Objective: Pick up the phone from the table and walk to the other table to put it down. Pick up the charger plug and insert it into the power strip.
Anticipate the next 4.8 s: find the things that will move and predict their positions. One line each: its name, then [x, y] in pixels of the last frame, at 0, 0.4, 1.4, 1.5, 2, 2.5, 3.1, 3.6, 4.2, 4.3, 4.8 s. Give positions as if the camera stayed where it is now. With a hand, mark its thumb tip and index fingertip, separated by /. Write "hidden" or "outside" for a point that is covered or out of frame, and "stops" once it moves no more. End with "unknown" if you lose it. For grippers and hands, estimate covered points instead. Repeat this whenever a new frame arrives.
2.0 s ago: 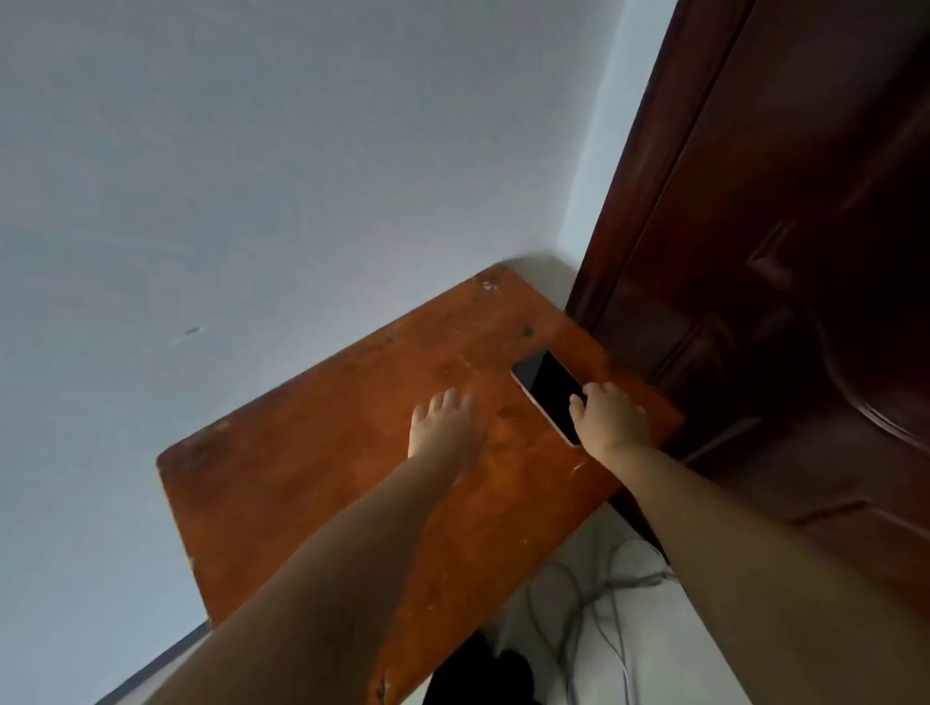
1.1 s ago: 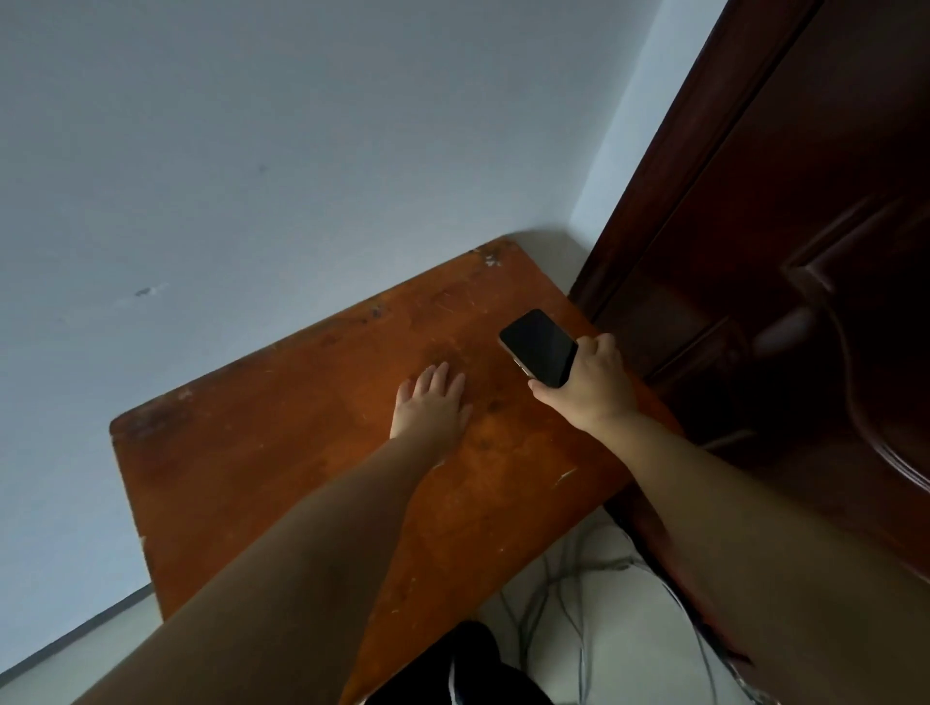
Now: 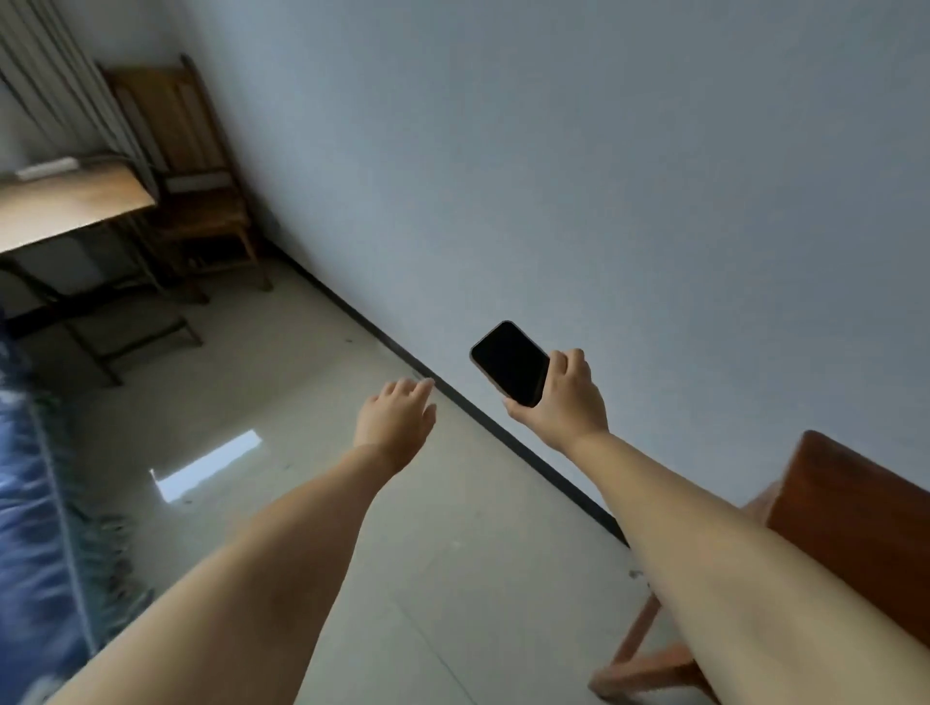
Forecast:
black smartphone: [511, 363] [303, 306] [52, 175] [46, 168] [34, 132] [44, 151] [85, 192] [68, 185] [75, 185] stops
white charger plug: hidden outside outside outside outside outside outside outside outside outside [16, 154]
white charging cable: hidden hidden outside outside outside outside outside outside outside outside [27, 208]
left hand: [432, 404]/[428, 379] [225, 358]/[221, 340] outside outside outside outside [38, 200]/[38, 200] [26, 203]/[22, 194] outside outside [4, 199]/[2, 203]
right hand: [505, 399]/[550, 372] [303, 337]/[341, 307] [56, 195]/[81, 175] [50, 185]/[75, 167] [36, 146]/[56, 133] [39, 157]/[60, 150] [74, 192]/[95, 183] [55, 180]/[68, 177] outside outside [18, 156]/[20, 154]

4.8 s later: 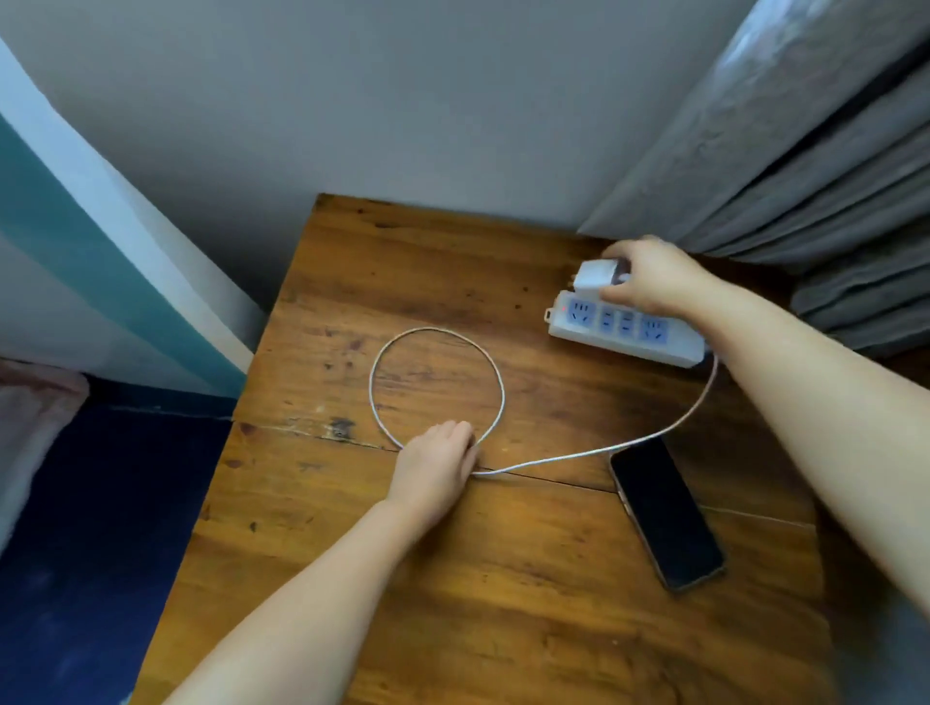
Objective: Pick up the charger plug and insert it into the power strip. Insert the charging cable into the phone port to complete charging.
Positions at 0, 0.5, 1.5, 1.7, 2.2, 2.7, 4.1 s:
black smartphone: [667, 513] [667, 513] [667, 513] [667, 513] [665, 513] [627, 446] [483, 374]
white charger plug: [597, 276] [651, 315] [640, 311] stops
white charging cable: [501, 468] [543, 461] [577, 476] [628, 497] [680, 519] [675, 490] [627, 500]
left hand: [477, 444]/[466, 446] [511, 435]/[498, 444] [565, 423]/[564, 434] [618, 428]/[608, 435] [598, 472]/[604, 468] [586, 403]/[594, 408] [418, 340]/[429, 336]
right hand: [597, 290]/[602, 256] [655, 327]/[649, 300] [571, 388]/[541, 358] [616, 426]/[594, 405] [694, 452]/[682, 448] [663, 386]/[648, 404] [545, 435]/[522, 447]

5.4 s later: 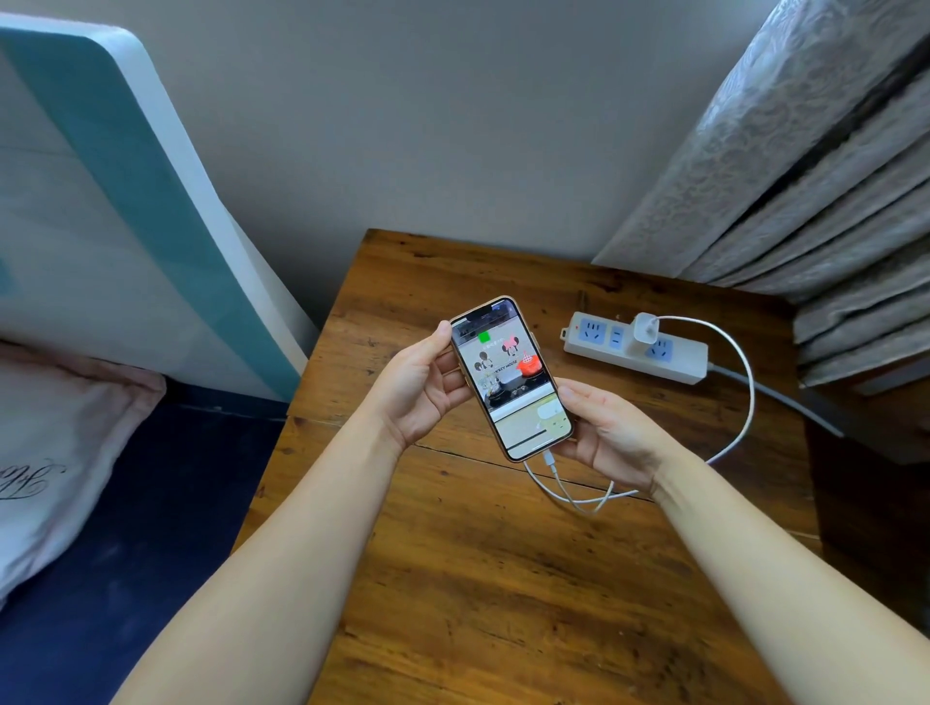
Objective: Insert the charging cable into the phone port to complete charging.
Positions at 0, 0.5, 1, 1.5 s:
black smartphone: [510, 378] [486, 386] [390, 417] [405, 419]
white charging cable: [628, 494] [621, 496] [517, 514] [517, 510]
left hand: [448, 324]/[476, 327] [427, 336]/[453, 337] [360, 432]/[355, 408] [365, 446]/[355, 411]
right hand: [554, 391]/[523, 383] [525, 383]/[499, 371] [418, 413]/[393, 412] [444, 407]/[415, 401]

